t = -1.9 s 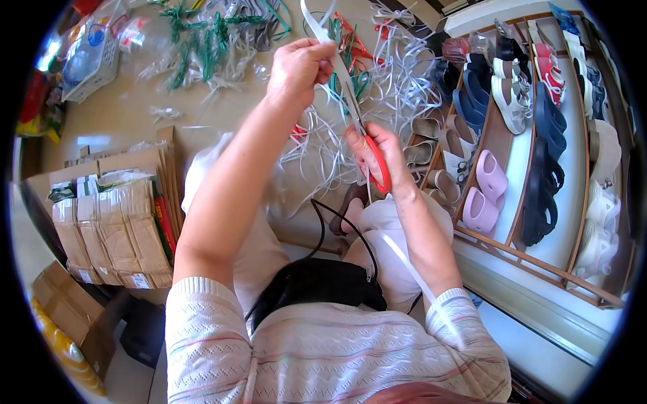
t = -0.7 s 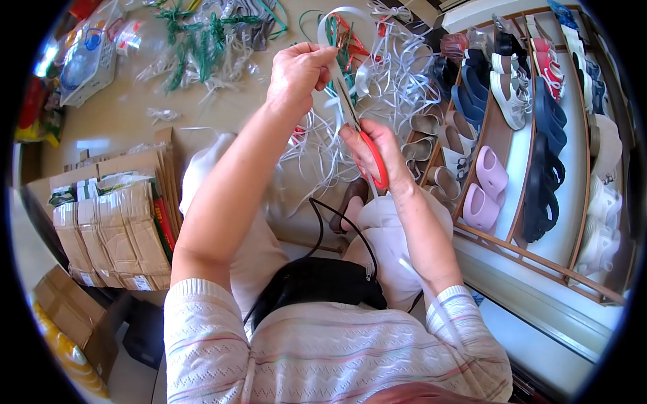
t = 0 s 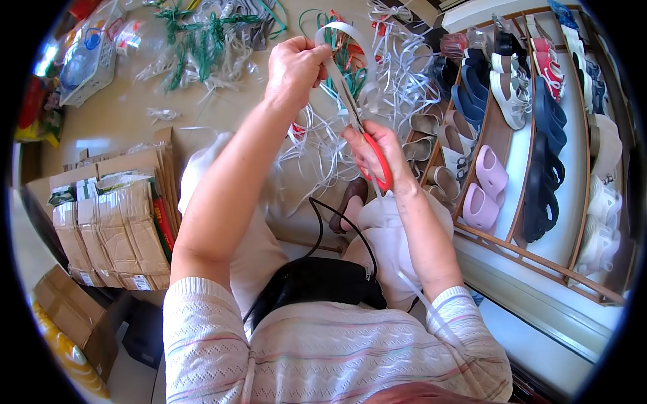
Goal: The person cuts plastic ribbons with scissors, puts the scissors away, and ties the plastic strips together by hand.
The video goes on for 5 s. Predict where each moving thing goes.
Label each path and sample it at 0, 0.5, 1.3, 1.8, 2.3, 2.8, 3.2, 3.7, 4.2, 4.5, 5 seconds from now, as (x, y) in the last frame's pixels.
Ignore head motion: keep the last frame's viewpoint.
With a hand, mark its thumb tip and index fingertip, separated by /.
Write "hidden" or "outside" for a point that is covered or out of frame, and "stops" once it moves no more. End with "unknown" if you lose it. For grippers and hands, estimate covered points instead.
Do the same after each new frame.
red-handled scissors: (363, 132) (361, 130) (359, 133) (362, 133) (360, 134) (363, 131) (363, 132) (363, 128) (361, 127) (363, 127) (383, 133)
white plastic ribbon: (330, 63) (334, 70) (329, 68) (324, 62) (323, 64) (328, 66) (328, 62) (338, 65) (339, 66) (338, 63) (361, 59)
left hand: (331, 47)/(326, 54) (337, 52)/(332, 61) (332, 48)/(330, 61) (325, 38)/(327, 55) (324, 41)/(328, 57) (328, 45)/(332, 56) (325, 40)/(328, 49) (339, 51)/(338, 60) (340, 48)/(337, 54) (333, 44)/(330, 57) (313, 45)/(318, 44)
right hand: (345, 132)/(348, 143) (343, 130)/(350, 144) (341, 136)/(351, 149) (345, 133)/(345, 143) (344, 136)/(352, 149) (344, 132)/(354, 145) (346, 133)/(356, 148) (346, 128)/(352, 140) (343, 126)/(347, 132) (345, 127)/(348, 131) (374, 133)/(365, 136)

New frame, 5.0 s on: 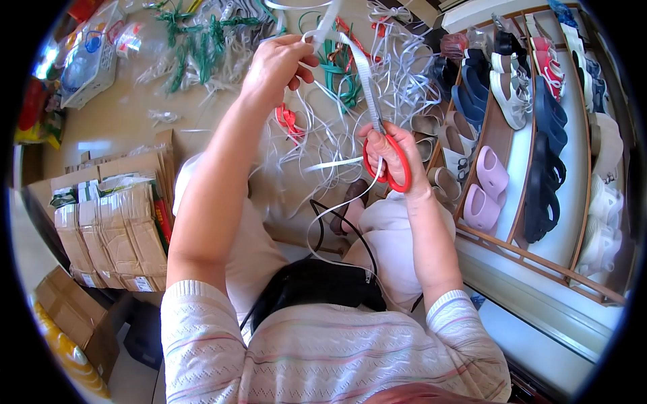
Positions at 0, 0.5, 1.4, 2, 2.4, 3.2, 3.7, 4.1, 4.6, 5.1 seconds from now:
red-handled scissors: (381, 134) (378, 140) (378, 137) (374, 137) (376, 138) (365, 149) (370, 148) (360, 140) (359, 130) (360, 129)
white plastic ribbon: (359, 61) (338, 55) (338, 54) (339, 67) (338, 59) (296, 65) (310, 50) (310, 57) (315, 58) (316, 62)
left hand: (310, 47)/(315, 46) (288, 28)/(291, 23) (297, 25)/(300, 36) (322, 48)/(326, 52) (339, 69)/(336, 70) (292, 26)/(306, 29) (306, 35)/(293, 14) (314, 48)/(293, 31) stops
right hand: (372, 134)/(363, 137) (364, 146)/(359, 145) (363, 143)/(358, 141) (360, 144)/(357, 142) (361, 145)/(358, 142) (353, 164)/(353, 160) (360, 157)/(356, 157) (344, 151)/(345, 137) (343, 148)/(358, 127) (345, 145)/(359, 128)

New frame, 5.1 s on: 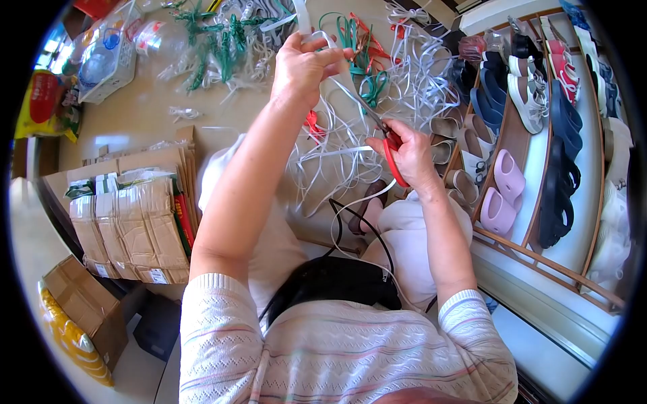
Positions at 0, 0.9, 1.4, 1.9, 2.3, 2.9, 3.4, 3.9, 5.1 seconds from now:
red-handled scissors: (383, 129) (390, 138) (389, 134) (385, 134) (381, 131) (377, 128) (380, 128) (393, 137) (405, 151)
white plastic ribbon: (341, 63) (361, 79) (358, 78) (356, 75) (357, 76) (353, 76) (356, 79) (362, 73) (370, 104)
left hand: (341, 48)/(321, 36) (365, 58)/(371, 76) (361, 60)/(350, 65) (354, 56)/(352, 61) (354, 55)/(353, 61) (352, 53)/(350, 55) (354, 54)/(350, 53) (348, 52)/(355, 48) (353, 112)/(360, 115)
right hand: (368, 145)/(382, 129) (378, 144)/(373, 143) (376, 140)/(372, 134) (371, 143)/(374, 136) (364, 137)/(366, 133) (360, 136)/(363, 133) (362, 131)/(364, 124) (383, 142)/(374, 141) (412, 161)/(392, 161)

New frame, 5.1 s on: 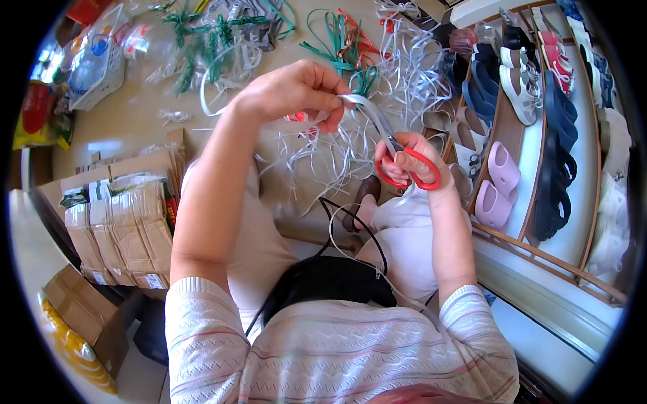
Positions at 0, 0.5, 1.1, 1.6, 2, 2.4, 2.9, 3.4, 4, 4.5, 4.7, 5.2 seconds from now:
red-handled scissors: (393, 146) (387, 166) (381, 172) (377, 175) (374, 175) (378, 174) (371, 180) (368, 178) (364, 175) (365, 174) (363, 169) (365, 165)
white plastic ribbon: (356, 100) (348, 134) (343, 143) (344, 143) (341, 149) (336, 141) (340, 158) (330, 147) (329, 146) (320, 138) (325, 139) (327, 131)
left hand: (338, 108)/(346, 111) (340, 131)/(333, 142) (334, 141)/(331, 145) (336, 141)/(333, 143) (333, 145)/(329, 145) (323, 141)/(322, 139) (331, 150)/(326, 147) (321, 138)/(318, 137) (319, 140)/(316, 139) (311, 133)/(306, 132) (316, 133)/(311, 132) (315, 123)/(309, 122)
right hand: (401, 158)/(380, 157) (387, 182)/(381, 178) (374, 190)/(371, 185) (368, 190)/(368, 188) (365, 189)/(362, 184) (369, 189)/(369, 184) (363, 195)/(361, 191) (360, 193)/(360, 189) (356, 186)/(355, 185) (356, 188)/(359, 180) (352, 187)/(356, 173) (352, 177)/(352, 154)

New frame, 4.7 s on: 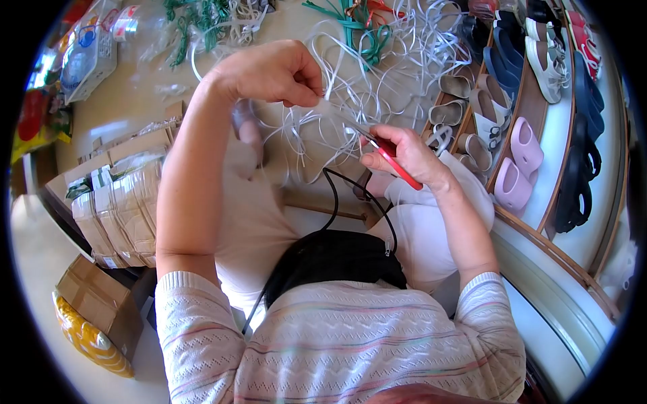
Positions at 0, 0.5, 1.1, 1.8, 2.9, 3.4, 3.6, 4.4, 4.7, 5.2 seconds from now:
white plastic ribbon: (328, 108) (329, 98) (332, 97) (335, 96) (339, 105) (341, 110) (324, 103) (332, 105) (329, 106) (323, 105)
left hand: (315, 102)/(310, 101) (314, 90)/(307, 90) (315, 87)/(307, 84) (323, 89)/(317, 87) (329, 100)/(324, 100) (329, 103)/(325, 99) (305, 98)/(298, 96) (320, 100)/(311, 97) (316, 100)/(305, 95) (307, 98)/(297, 93)
right hand: (360, 163)/(365, 146) (360, 151)/(361, 123) (373, 146)/(357, 126) (367, 150)/(354, 129) (369, 158)/(357, 143) (364, 157)/(358, 142) (368, 159)/(360, 141) (365, 155)/(353, 142) (364, 156)/(353, 145) (361, 154)/(348, 145)

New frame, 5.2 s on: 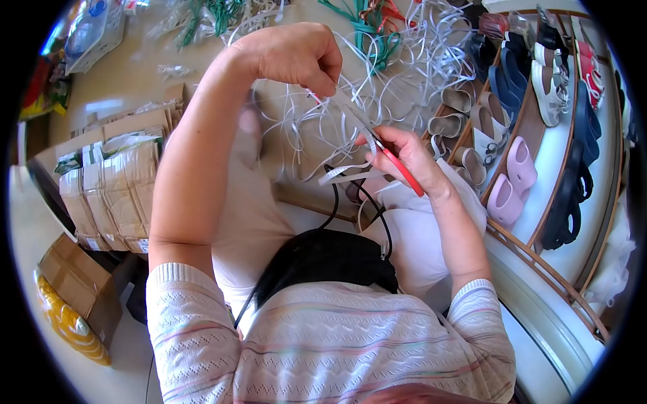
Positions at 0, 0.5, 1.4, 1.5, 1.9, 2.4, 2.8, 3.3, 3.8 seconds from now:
white plastic ribbon: (341, 102) (335, 96) (340, 107) (341, 106) (330, 98) (338, 103) (328, 94) (343, 95) (334, 90)
left hand: (329, 93)/(318, 86) (315, 86)/(306, 79) (331, 96)/(324, 89) (327, 95)/(322, 87) (315, 85)/(308, 77) (327, 92)/(320, 85) (312, 83)/(305, 75) (331, 82)/(323, 75) (318, 80)/(308, 73)

